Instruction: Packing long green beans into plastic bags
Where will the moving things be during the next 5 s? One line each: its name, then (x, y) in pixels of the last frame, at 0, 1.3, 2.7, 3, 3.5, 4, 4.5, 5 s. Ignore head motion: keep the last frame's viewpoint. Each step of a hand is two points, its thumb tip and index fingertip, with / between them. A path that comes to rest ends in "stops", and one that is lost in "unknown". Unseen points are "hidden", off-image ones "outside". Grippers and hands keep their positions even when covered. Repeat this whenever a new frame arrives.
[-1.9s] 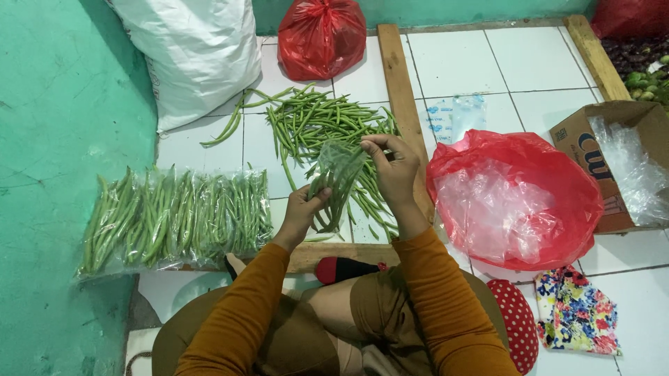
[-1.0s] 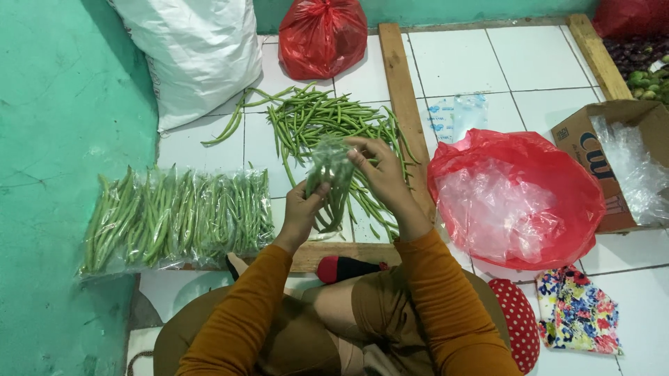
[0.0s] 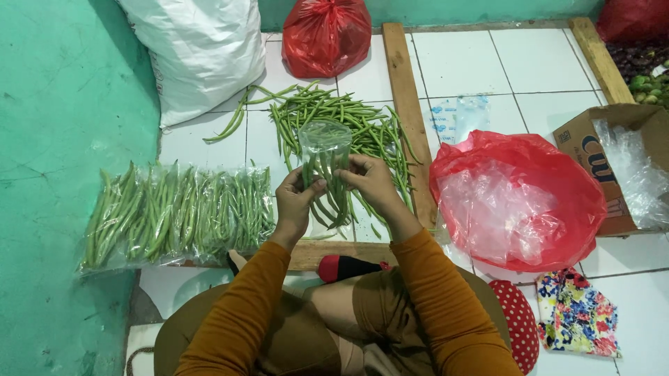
clear plastic bag of green beans: (326, 173) (338, 177) (300, 153) (306, 157) (323, 165) (325, 167) (327, 168) (335, 172)
small bunch of green beans: hidden hidden (353, 213) (361, 191) (398, 123) (397, 118) (366, 130) (360, 143)
left hand: (324, 179)/(314, 166) (330, 182)/(326, 174) (302, 169)/(299, 164) (300, 169)/(302, 165) (313, 174)/(313, 168) (313, 174)/(314, 168) (315, 174)/(316, 168) (325, 176)/(328, 174)
right hand: (337, 171)/(336, 158) (331, 170)/(332, 170) (350, 212)/(358, 213) (359, 178)/(361, 182) (430, 119)/(430, 115) (418, 132)/(422, 126) (391, 149)/(389, 136) (382, 137)/(377, 130)

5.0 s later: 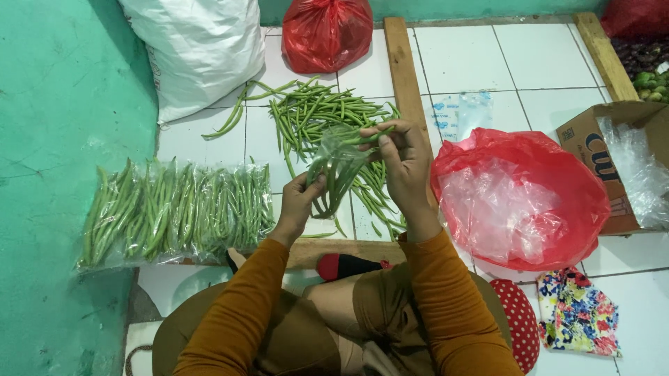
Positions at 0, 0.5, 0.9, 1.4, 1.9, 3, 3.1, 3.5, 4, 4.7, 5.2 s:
clear plastic bag of green beans: (337, 170) (343, 184) (339, 183) (340, 188) (326, 174) (329, 173) (331, 173) (338, 173) (342, 170) (303, 154) (304, 152)
small bunch of green beans: (363, 141) (363, 149) (352, 157) hidden hidden hidden hidden hidden hidden hidden hidden
left hand: (326, 174)/(329, 172) (341, 189)/(332, 166) (331, 181)/(331, 173) (334, 184)/(334, 175) (318, 171)/(317, 164) (324, 176)/(317, 166) (325, 176)/(319, 165) (325, 180)/(316, 166) (345, 198)/(337, 178) (309, 168)/(305, 165) (308, 168)/(305, 164)
right hand: (386, 135)/(380, 128) (387, 130)/(378, 127) (367, 137)/(357, 141) (363, 145)/(359, 153) (352, 148)/(362, 124) (329, 177)/(332, 169) (332, 173)/(333, 164) (329, 181)/(331, 168) (326, 168)/(331, 167) (337, 200)/(342, 193) (339, 214)/(340, 205)

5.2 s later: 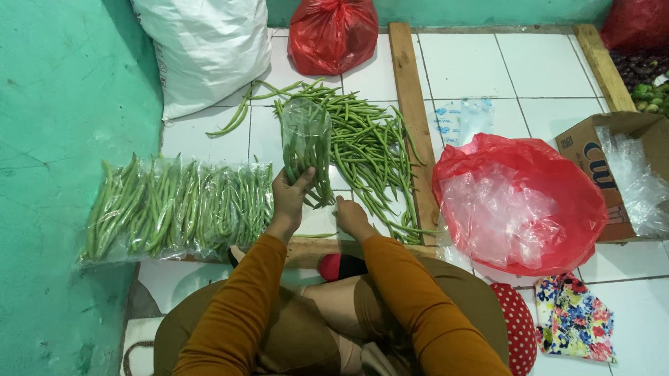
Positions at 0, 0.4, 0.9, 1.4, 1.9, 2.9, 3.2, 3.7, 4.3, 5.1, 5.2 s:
clear plastic bag of green beans: (307, 151) (308, 154) (306, 153) (305, 152) (337, 172) (332, 178) (329, 180) (303, 177) (223, 204) (215, 206) (216, 206)
thin green bean: (316, 235) (315, 237) (315, 222) (358, 178) (396, 141) hidden hidden hidden hidden hidden hidden
left hand: (311, 167)/(308, 163) (313, 168)/(308, 164) (312, 168)/(306, 165) (307, 167)/(300, 165) (332, 185)/(328, 184) (321, 175)/(327, 169) (322, 175)/(326, 167) (285, 179)/(289, 169) (205, 218)/(191, 202) (215, 222)/(207, 203) (213, 223)/(207, 205)
right hand: (339, 215)/(340, 206) (333, 236)/(330, 230) (330, 228)/(337, 219) (372, 150)/(376, 159) (415, 128)/(399, 125) (342, 165)/(353, 161) (338, 169)/(347, 170) (301, 187)/(302, 173) (211, 180)/(220, 182) (211, 203)/(217, 186) (212, 204)/(217, 186)

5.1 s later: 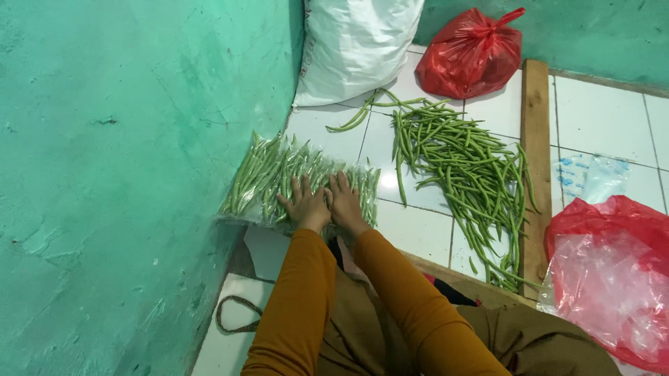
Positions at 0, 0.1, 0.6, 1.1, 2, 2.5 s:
left hand: (327, 207)/(322, 188) (325, 207)/(321, 189) (359, 211)/(362, 197) (457, 250)/(464, 237) (552, 271)/(561, 258) (577, 265)/(600, 257)
right hand: (324, 189)/(330, 174) (324, 190)/(330, 174) (382, 216)/(388, 194) (552, 250)/(569, 234) (563, 280)/(586, 270) (598, 262)/(608, 267)

